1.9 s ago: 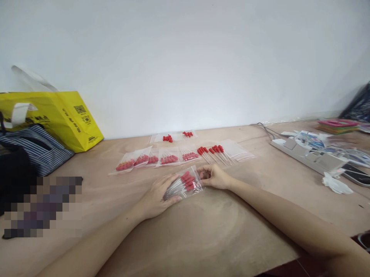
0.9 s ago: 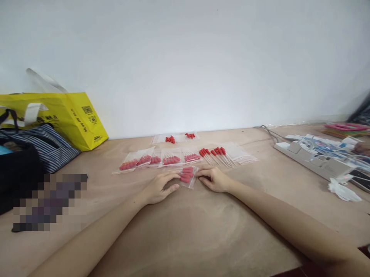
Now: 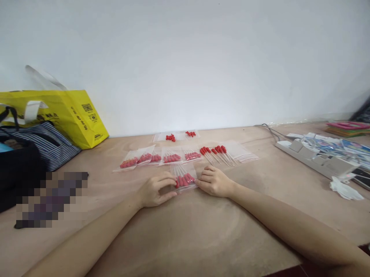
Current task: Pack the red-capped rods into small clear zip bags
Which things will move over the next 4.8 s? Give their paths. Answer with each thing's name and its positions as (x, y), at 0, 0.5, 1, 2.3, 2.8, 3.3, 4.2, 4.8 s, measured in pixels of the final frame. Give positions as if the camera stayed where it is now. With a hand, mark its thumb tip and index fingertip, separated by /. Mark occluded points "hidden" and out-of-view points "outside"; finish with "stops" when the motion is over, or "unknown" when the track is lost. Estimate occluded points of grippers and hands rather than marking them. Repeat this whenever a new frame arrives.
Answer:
left hand: (175, 190)/(177, 184) (186, 187)/(186, 188) (177, 185)/(178, 187) (179, 183)/(183, 184) (163, 181)/(167, 181) (178, 187)/(179, 187) (176, 183)/(181, 185) (175, 185)/(178, 186)
right hand: (198, 184)/(197, 184) (198, 182)/(201, 185) (197, 180)/(199, 183) (195, 181)/(194, 185) (203, 175)/(205, 179) (196, 178)/(198, 182) (185, 183)/(187, 186) (204, 180)/(204, 179)

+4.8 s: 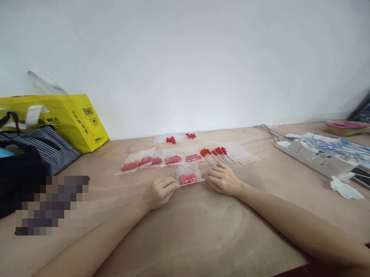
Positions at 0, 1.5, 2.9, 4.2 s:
clear zip bag filled with red-capped rods: (189, 175) (187, 156) stops
small clear zip bag: (242, 152) (241, 154) (186, 194) (186, 191)
left hand: (176, 187)/(180, 189) (173, 182)/(173, 175) (181, 201)/(185, 183) (184, 200)/(186, 180)
right hand: (205, 182)/(205, 181) (236, 154)/(243, 151) (203, 198)/(197, 192) (209, 159)/(208, 156)

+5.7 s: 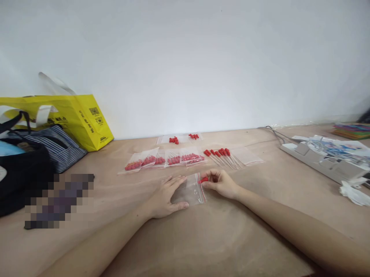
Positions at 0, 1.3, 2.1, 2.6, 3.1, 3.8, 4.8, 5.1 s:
small clear zip bag: (188, 192) (194, 189) stops
clear rod with red cap: (197, 183) (191, 190) stops
clear rod with red cap: (223, 158) (223, 158) (220, 165) (218, 170) (213, 177) (195, 190) (194, 192) (192, 193)
clear rod with red cap: (212, 158) (212, 158) (212, 158) (212, 158) (212, 158) (212, 158) (218, 165) (216, 173)
left hand: (188, 205)/(187, 179) (185, 201)/(191, 187) (184, 200)/(193, 187) (184, 200)/(194, 190) (184, 200)/(195, 189) (185, 204)/(195, 190) (185, 204)/(193, 187) (184, 203)/(193, 186)
right hand: (202, 186)/(202, 180) (209, 172)/(207, 172) unknown

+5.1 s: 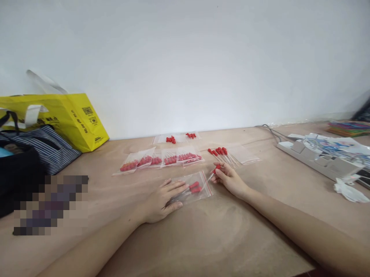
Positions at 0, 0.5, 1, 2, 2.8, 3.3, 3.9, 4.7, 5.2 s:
small clear zip bag: (191, 189) (189, 188) (187, 189) (188, 187) (188, 187) (183, 188) (188, 185) stops
clear rod with red cap: (213, 173) (204, 191) (196, 191) (196, 191) (189, 192) hidden hidden hidden hidden
right hand: (215, 169)/(215, 166) (211, 194)/(213, 188) (205, 189)/(203, 189) (204, 190)/(204, 190) (197, 182)/(196, 182) (194, 185)/(192, 183) (197, 179)/(197, 175) (199, 191)/(195, 184) (213, 155)/(212, 154)

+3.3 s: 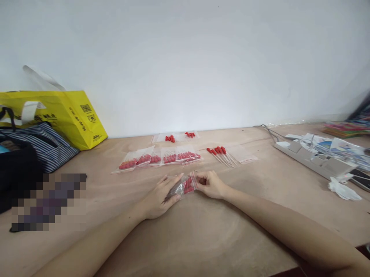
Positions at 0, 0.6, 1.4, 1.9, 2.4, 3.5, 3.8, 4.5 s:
clear rod with red cap: (213, 155) (213, 155) (213, 155) (213, 155) (212, 151) (190, 189) (187, 190) (184, 188)
right hand: (192, 183)/(191, 182) (196, 178)/(196, 174) (197, 189)/(194, 183) (212, 154)/(211, 153) (208, 146)/(209, 146) (201, 188)/(200, 186) (196, 189)/(198, 187) (196, 186)/(197, 184)

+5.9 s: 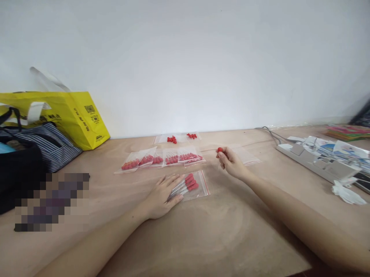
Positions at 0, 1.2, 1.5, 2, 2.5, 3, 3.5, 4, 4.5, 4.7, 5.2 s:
small clear zip bag: (188, 186) (189, 186) (188, 187) (186, 189) (182, 182) (179, 179) (177, 177) (176, 176) (177, 177) stops
clear rod with red cap: (220, 157) (203, 183) (193, 191) (185, 193) hidden hidden hidden hidden hidden hidden hidden
right hand: (219, 153)/(217, 153) (209, 184)/(204, 179) (203, 190)/(201, 189) (195, 194)/(200, 188) (205, 187)/(197, 182) (196, 194)/(192, 189) (192, 186)/(195, 187) (189, 188)/(189, 188) (191, 186)/(191, 187) (191, 185)/(191, 185) (194, 183)/(194, 186)

